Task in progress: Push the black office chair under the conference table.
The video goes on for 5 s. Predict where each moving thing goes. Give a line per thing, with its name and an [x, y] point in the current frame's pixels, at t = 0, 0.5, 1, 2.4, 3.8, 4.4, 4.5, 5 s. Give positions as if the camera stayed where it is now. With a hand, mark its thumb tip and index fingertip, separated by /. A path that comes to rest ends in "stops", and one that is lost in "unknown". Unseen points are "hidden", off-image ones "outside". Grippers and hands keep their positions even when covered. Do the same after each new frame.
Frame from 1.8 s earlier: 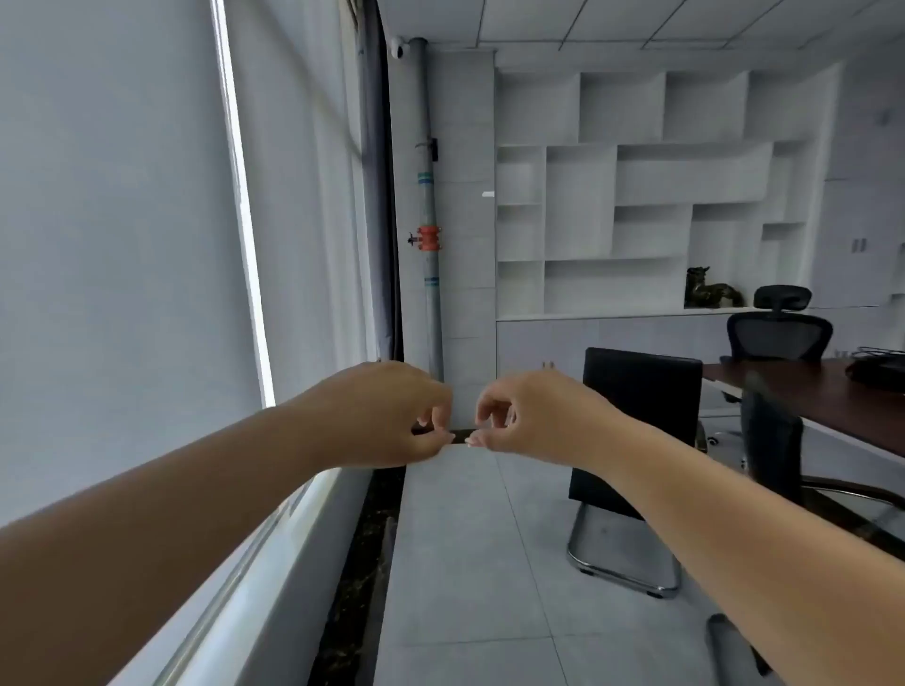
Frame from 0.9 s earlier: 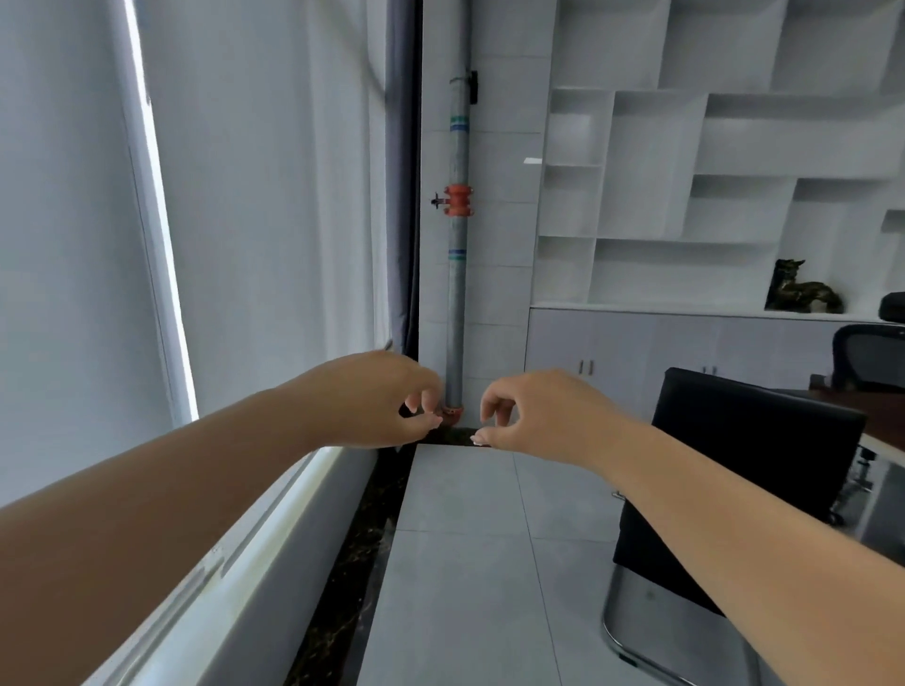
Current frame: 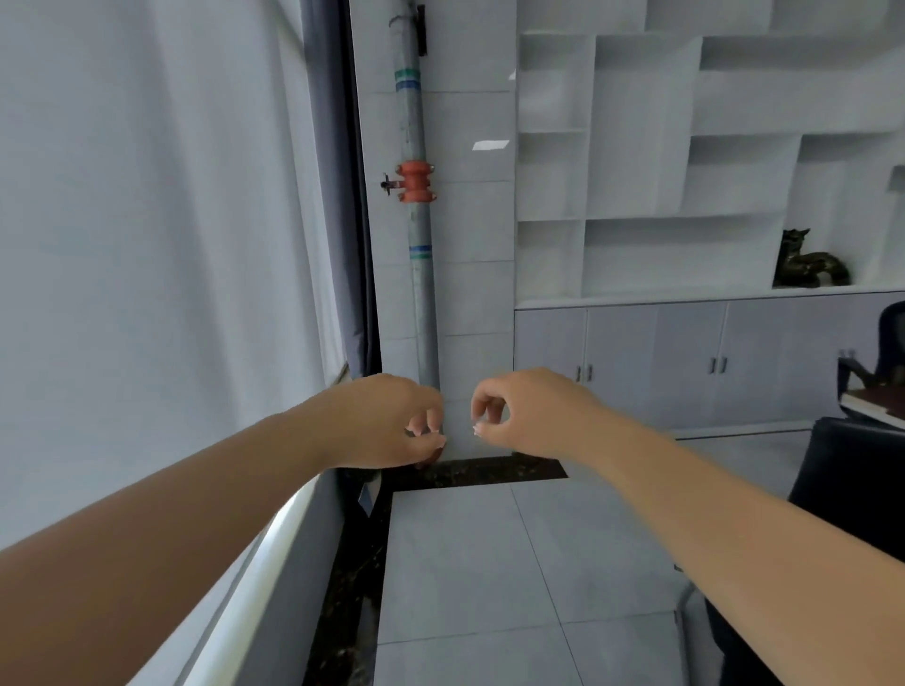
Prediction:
left hand: [454, 429]/[448, 426] [465, 335]/[463, 336] [458, 297]/[457, 297] [597, 279]/[599, 278] [758, 273]/[757, 272] [828, 283]/[831, 285] [841, 287]/[844, 289] [890, 303]/[904, 302]
right hand: [474, 420]/[470, 420] [476, 329]/[472, 327] [468, 302]/[467, 299] [597, 282]/[604, 278] [756, 278]/[767, 275] [832, 282]/[838, 281] [844, 286]/[853, 286] [899, 301]/outside

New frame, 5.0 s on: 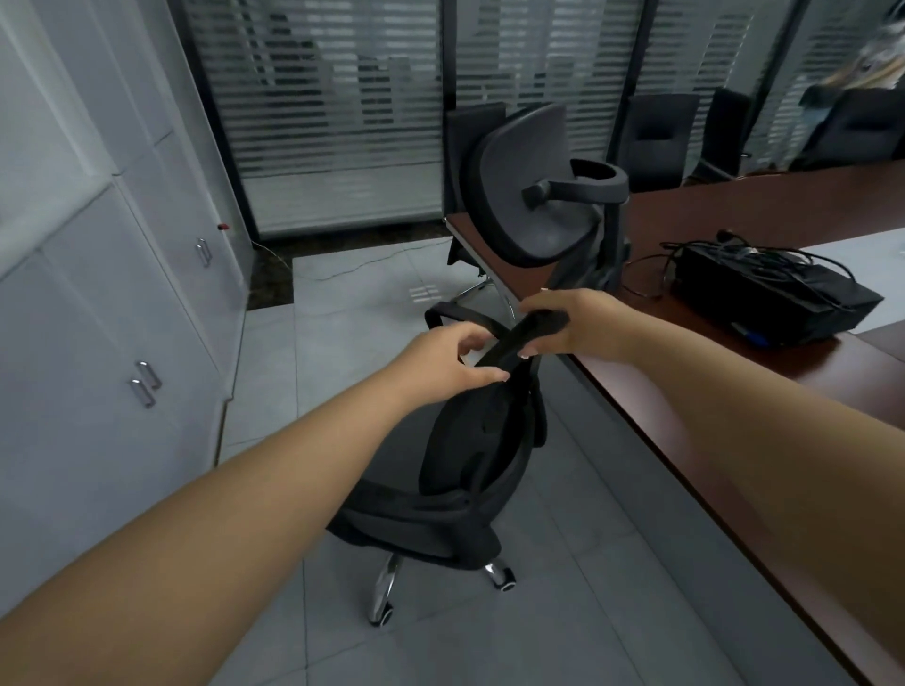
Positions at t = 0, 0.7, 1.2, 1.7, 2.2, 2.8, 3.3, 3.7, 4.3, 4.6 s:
left hand: [509, 374]/[498, 338] [394, 391]/[410, 369] [220, 339]/[241, 324] [301, 339]/[317, 306] [267, 363]/[285, 299] [233, 320]/[269, 276] [282, 269]/[317, 243] [301, 254]/[326, 220] [244, 212]/[314, 208] [229, 208]/[302, 206]
right hand: [521, 351]/[511, 305] [414, 368]/[416, 343] [261, 351]/[272, 328] [375, 336]/[431, 304] [339, 346]/[411, 315] [234, 304]/[336, 335] [261, 252]/[324, 281] [279, 237]/[319, 254] [238, 211]/[254, 234] [216, 210]/[241, 243]

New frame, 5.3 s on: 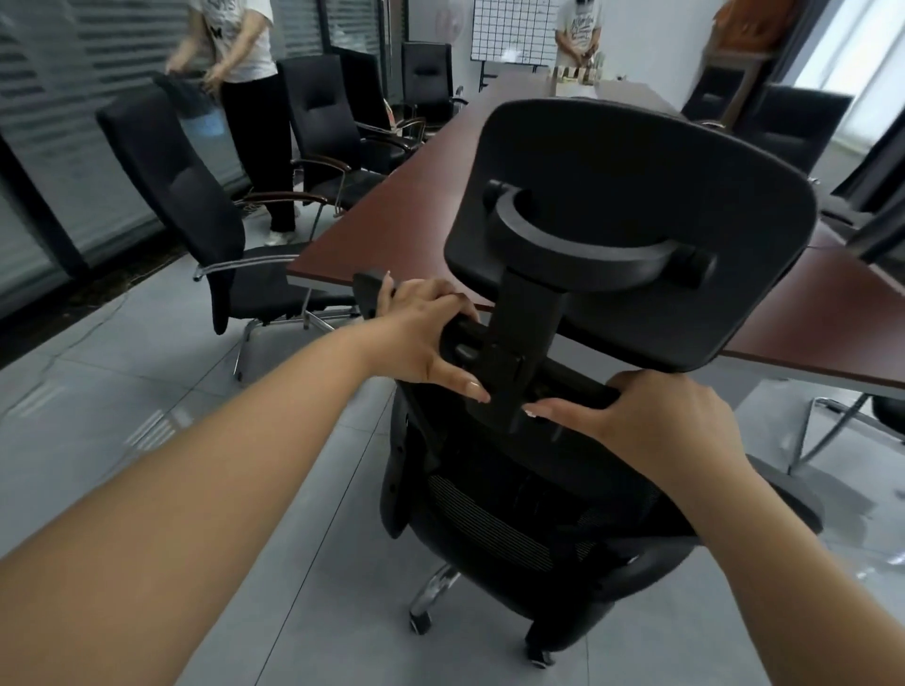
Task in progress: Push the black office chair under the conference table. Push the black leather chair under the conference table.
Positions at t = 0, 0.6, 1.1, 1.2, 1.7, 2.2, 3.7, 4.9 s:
black mesh office chair with headrest: [537, 467] [537, 467] [660, 417] [661, 415] [677, 411] [683, 430] [636, 415] [657, 391]
left hand: [482, 393]/[475, 321] [712, 347]/[654, 291] [858, 343]/[772, 294] [865, 337]/[772, 290] [892, 329]/[794, 283] outside/[828, 311] [831, 336]/[753, 273] [554, 408]/[555, 399]
right hand: [526, 410]/[603, 431] [744, 351]/[771, 347] [898, 345]/[903, 336] outside outside outside [866, 348]/[881, 296] [564, 404]/[568, 410]

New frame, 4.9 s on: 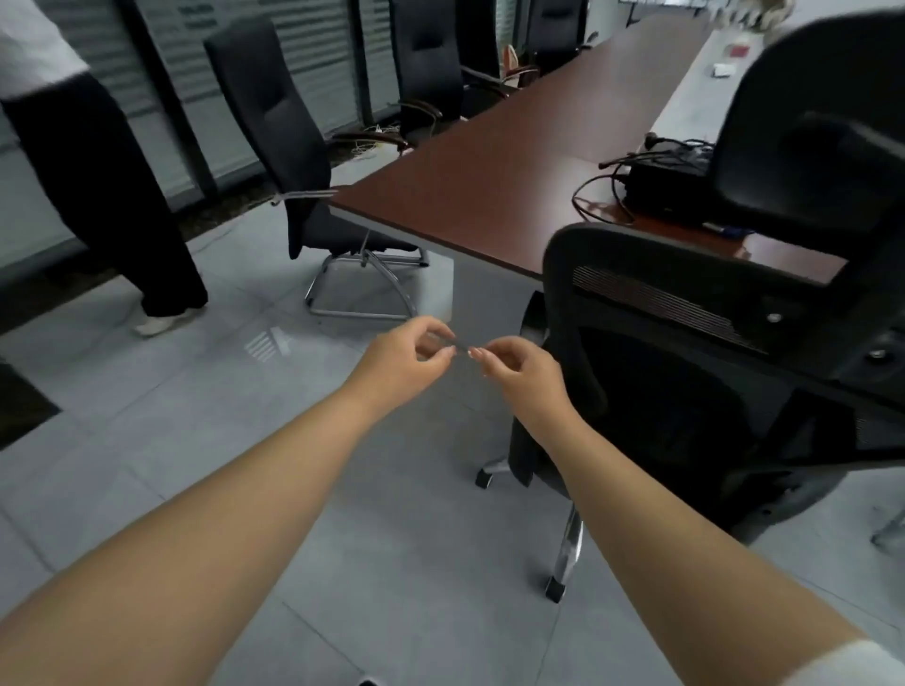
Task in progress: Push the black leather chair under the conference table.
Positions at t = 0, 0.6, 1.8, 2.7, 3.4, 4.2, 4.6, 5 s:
left hand: [455, 349]/[456, 339] [305, 248]/[304, 241] [245, 55]/[245, 55] [302, 110]/[302, 112] [322, 181]/[325, 200] [310, 186]/[312, 194] [298, 193]/[303, 206] [282, 173]/[283, 174]
right hand: [468, 348]/[475, 355] [308, 252]/[312, 260] [255, 60]/[252, 70] [328, 122]/[324, 127] [347, 180]/[350, 196] [332, 189]/[328, 194] [319, 196]/[318, 210] [294, 174]/[293, 178]

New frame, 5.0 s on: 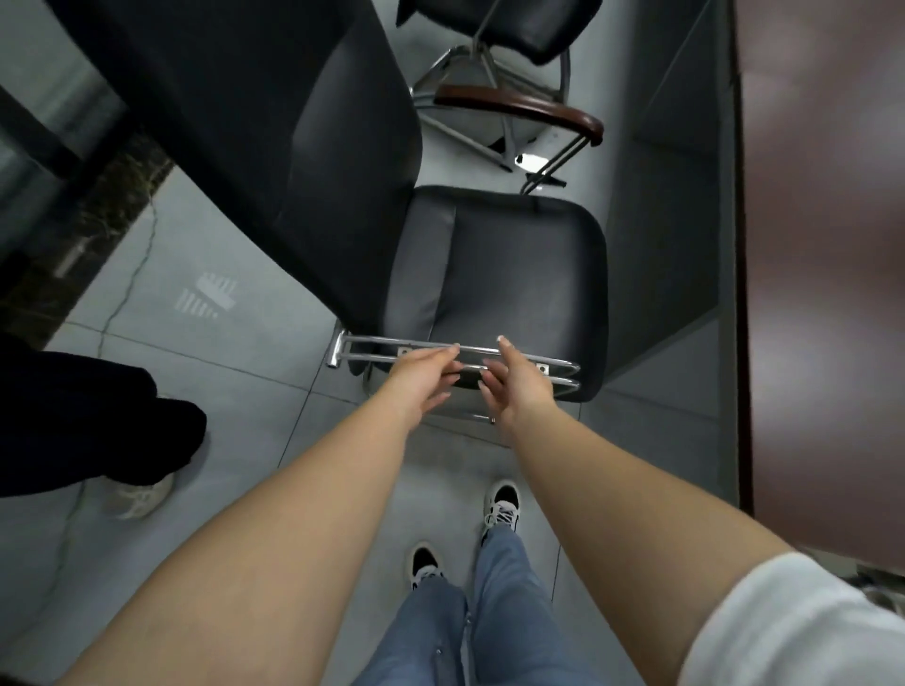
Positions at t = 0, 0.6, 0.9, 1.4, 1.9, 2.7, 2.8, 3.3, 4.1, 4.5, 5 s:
black leather chair with chrome frame: [396, 262] [355, 28] stops
left hand: [460, 346]/[464, 349] [432, 283]/[452, 297] [453, 297]/[485, 315] [54, 249]/[114, 269] outside outside outside outside outside outside outside
right hand: [491, 339]/[487, 351] [499, 273]/[492, 292] [535, 291]/[525, 300] [180, 263]/[215, 276] outside outside outside outside outside outside outside

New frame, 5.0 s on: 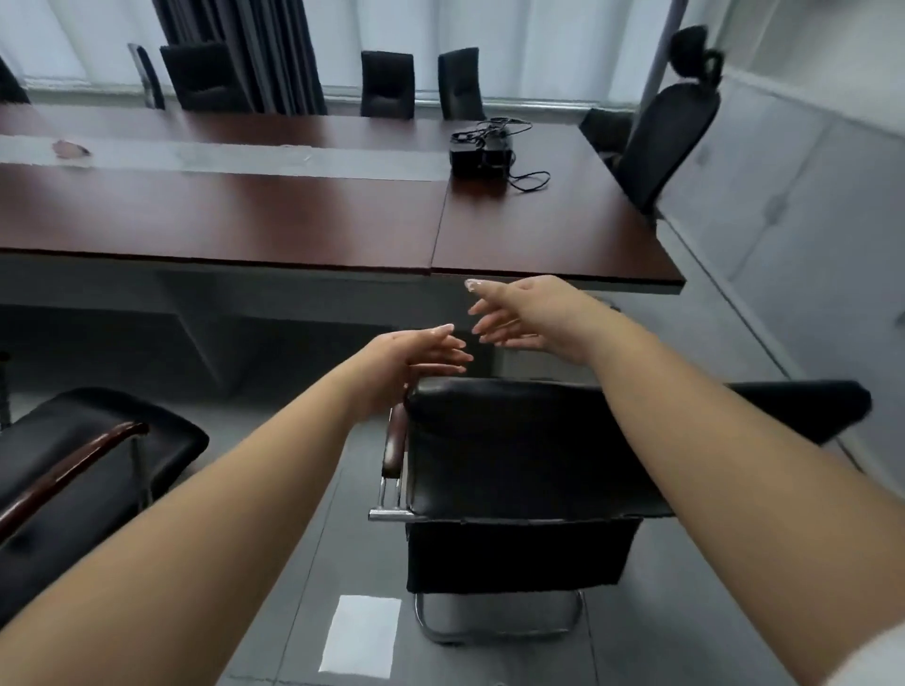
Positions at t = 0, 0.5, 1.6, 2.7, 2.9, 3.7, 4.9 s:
black leather chair with chrome frame: [544, 467] [544, 467] [542, 496] [434, 426] [422, 432] [430, 446] [410, 421]
left hand: [452, 330]/[467, 349] [460, 368]/[486, 398] [484, 464]/[468, 414] [302, 320]/[304, 298] [291, 335]/[301, 310] [311, 381]/[309, 339] [282, 324]/[283, 297]
right hand: [462, 281]/[465, 317] [485, 385]/[490, 395] [540, 451]/[548, 432] [325, 321]/[368, 326] [329, 338]/[363, 332] [411, 386]/[443, 356] [378, 332]/[410, 304]

